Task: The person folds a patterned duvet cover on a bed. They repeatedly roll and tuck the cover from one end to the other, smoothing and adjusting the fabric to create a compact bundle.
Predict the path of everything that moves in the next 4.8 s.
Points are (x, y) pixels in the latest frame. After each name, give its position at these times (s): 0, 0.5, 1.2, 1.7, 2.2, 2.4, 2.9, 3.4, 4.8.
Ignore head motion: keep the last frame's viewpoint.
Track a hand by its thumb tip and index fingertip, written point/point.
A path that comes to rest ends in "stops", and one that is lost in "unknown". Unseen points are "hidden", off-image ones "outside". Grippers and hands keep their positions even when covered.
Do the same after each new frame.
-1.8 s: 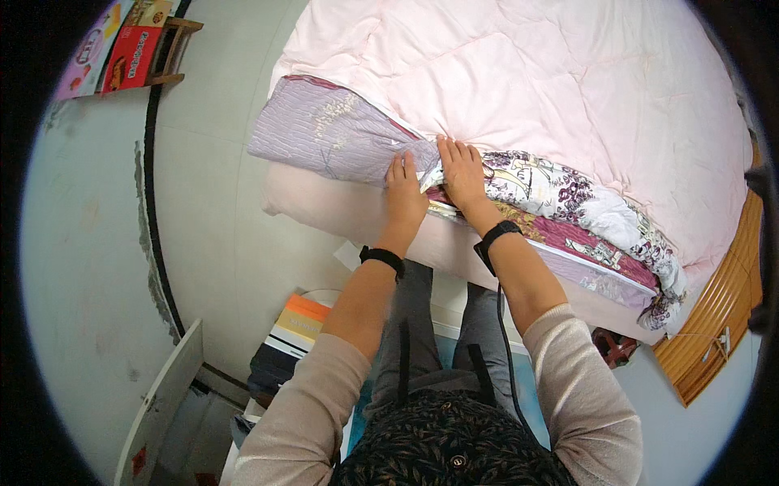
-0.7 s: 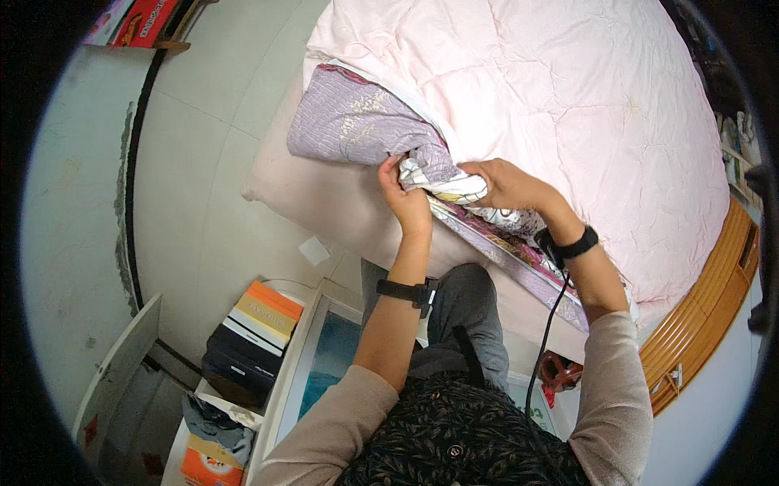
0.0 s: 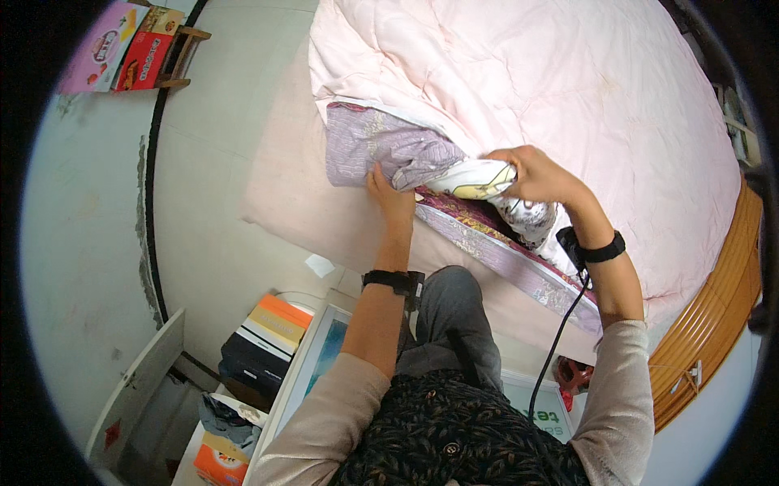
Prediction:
patterned floral duvet cover: (469, 188) (506, 177) (539, 177) (528, 181) (537, 173) (557, 177) (574, 175) (572, 167) (587, 157)
left hand: (396, 170)/(379, 157) (435, 148)/(436, 135) (464, 133)/(465, 130) (439, 152)/(435, 148) (471, 147)/(479, 139) (507, 167)/(507, 158) (498, 123)/(503, 115) (496, 149)/(491, 139) (490, 100)/(486, 82)
right hand: (498, 196)/(478, 169) (547, 163)/(522, 141) (465, 170)/(475, 144) (534, 113)/(520, 115) (579, 123)/(553, 109) (617, 122)/(592, 115) (640, 143)/(618, 133) (642, 122)/(624, 109) (665, 150)/(651, 130)

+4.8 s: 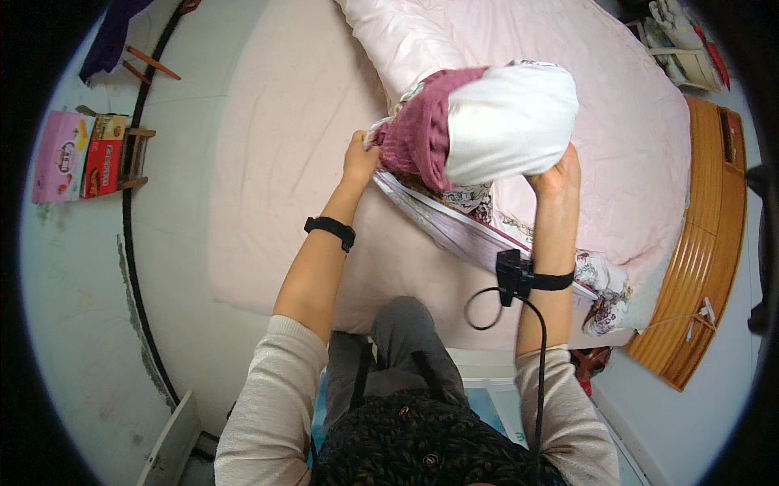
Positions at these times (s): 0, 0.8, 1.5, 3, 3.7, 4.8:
patterned floral duvet cover: (475, 164) (411, 198) (377, 228) (376, 220) (385, 222) (394, 217)
left hand: (372, 144)/(366, 128) (288, 221)/(307, 209) (292, 234)/(271, 210) (292, 242)/(291, 213) (288, 239)/(289, 217) (273, 213)/(305, 207)
right hand: (553, 121)/(533, 106) (382, 215)/(350, 207) (301, 199)/(311, 181) (294, 235)/(297, 219) (303, 238)/(305, 218) (318, 205)/(319, 195)

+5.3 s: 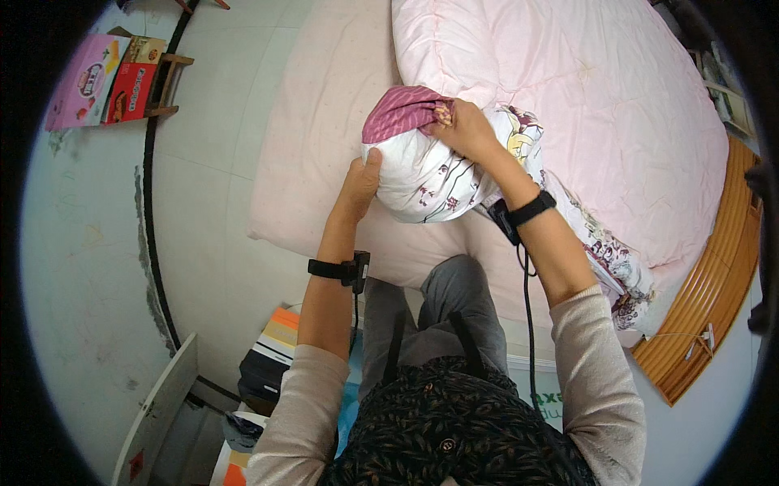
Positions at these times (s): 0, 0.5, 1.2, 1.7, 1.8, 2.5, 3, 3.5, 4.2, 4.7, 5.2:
patterned floral duvet cover: (475, 176) (472, 175) (486, 180) (486, 181) (486, 181) (469, 187) (488, 192) (497, 213) (464, 169) (436, 187) (488, 190)
left hand: (366, 143)/(384, 153) (414, 159)/(418, 147) (403, 158)/(396, 145) (410, 154)/(401, 134) (407, 155)/(400, 139) (391, 204)/(389, 191) (369, 224)/(355, 215) (356, 238)/(339, 229) (203, 120)/(223, 116) (232, 108)/(230, 122) (396, 179)/(411, 152)
right hand: (427, 127)/(440, 113) (435, 112)/(431, 119) (428, 180)/(424, 158) (424, 159)/(433, 136) (424, 159)/(433, 136) (428, 144)/(434, 135) (405, 157)/(409, 161) (376, 234)/(373, 218) (465, 162)/(477, 124) (409, 203)/(415, 186) (418, 185)/(434, 158)

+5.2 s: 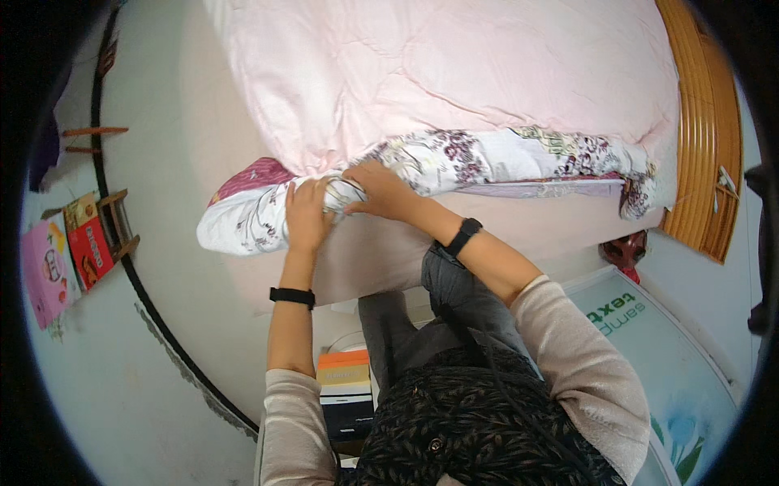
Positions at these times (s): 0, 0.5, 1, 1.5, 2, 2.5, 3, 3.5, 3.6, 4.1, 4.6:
patterned floral duvet cover: (420, 170) (456, 146) (476, 155) (481, 148) (498, 142) (521, 146) (530, 146) (558, 153) (556, 157) (556, 160) (559, 165)
left hand: (330, 211)/(327, 180) (310, 127)/(305, 108) (387, 154)/(390, 114) (375, 131)/(368, 116) (374, 105)/(357, 98) (491, 133)/(516, 108) (477, 130)/(473, 89) (462, 126)/(447, 91) (457, 126)/(444, 94) (447, 136)/(437, 111) (455, 143)/(438, 116)
right hand: (348, 209)/(349, 173) (460, 127)/(471, 129) (505, 178)/(515, 168) (524, 169)/(547, 146) (496, 125)/(517, 98) (496, 118)/(509, 91) (611, 191)/(630, 184) (616, 181)/(620, 163) (615, 181)/(619, 163) (614, 187)/(616, 171) (612, 187)/(614, 170)

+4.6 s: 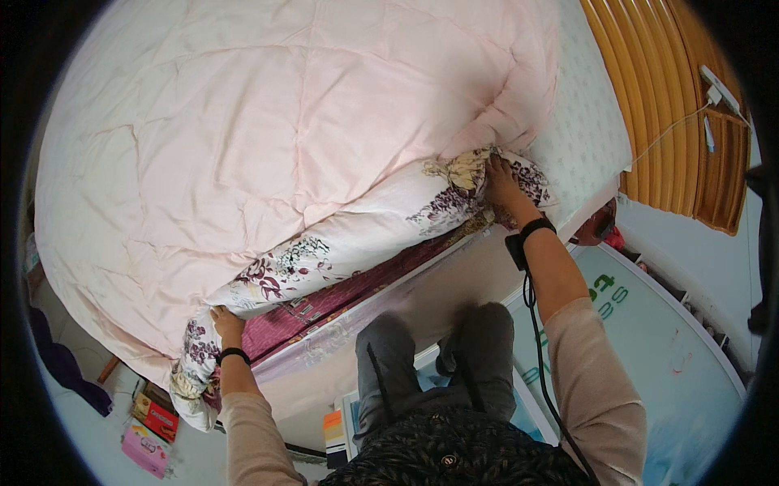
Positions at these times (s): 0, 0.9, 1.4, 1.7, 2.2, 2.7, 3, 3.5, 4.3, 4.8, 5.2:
patterned floral duvet cover: (353, 255) (390, 223) (397, 200) (384, 200) (383, 173) (397, 164) (407, 166) (420, 190) (378, 223) (376, 235) (384, 226)
left hand: (246, 315)/(224, 300) (401, 192)/(392, 157) (362, 183)/(354, 169) (371, 179)/(362, 164) (312, 152)/(309, 134) (410, 124)/(410, 75) (385, 115)/(393, 77) (449, 201)/(425, 133) (395, 222)/(393, 195) (405, 249)/(408, 238) (405, 249)/(409, 237)
right hand: (486, 192)/(483, 157) (487, 211)/(508, 174) (503, 115)/(509, 97) (456, 193)/(466, 178) (477, 167)/(475, 149) (484, 139)/(462, 131) (505, 153)/(490, 139) (532, 176)/(515, 162) (503, 202)/(500, 178) (493, 214)/(491, 200) (516, 157)/(505, 153)

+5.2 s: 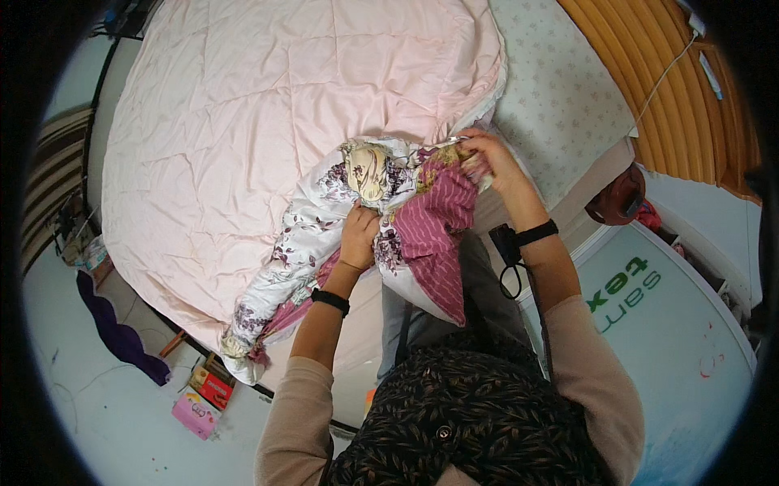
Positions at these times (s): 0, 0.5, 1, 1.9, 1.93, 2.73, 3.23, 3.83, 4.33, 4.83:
patterned floral duvet cover: (353, 213) (358, 211) (356, 214) (360, 186) (359, 192) (365, 159) (353, 158) (331, 191) (350, 190) (340, 180)
left hand: (379, 230)/(381, 220) (390, 238)/(393, 227) (389, 217)/(386, 199) (369, 113)/(326, 87) (387, 135)/(353, 100) (378, 105)/(365, 66) (337, 119)/(339, 99) (396, 124)/(392, 112) (344, 198)/(321, 171) (315, 143)/(306, 140)
right hand: (462, 141)/(456, 139) (427, 157)/(438, 153) (458, 114)/(462, 113) (429, 143)/(435, 123) (428, 143)/(433, 123) (395, 145)/(416, 132) (449, 72)/(442, 72) (413, 134)/(375, 103) (451, 71)/(468, 71) (409, 86)/(396, 53)

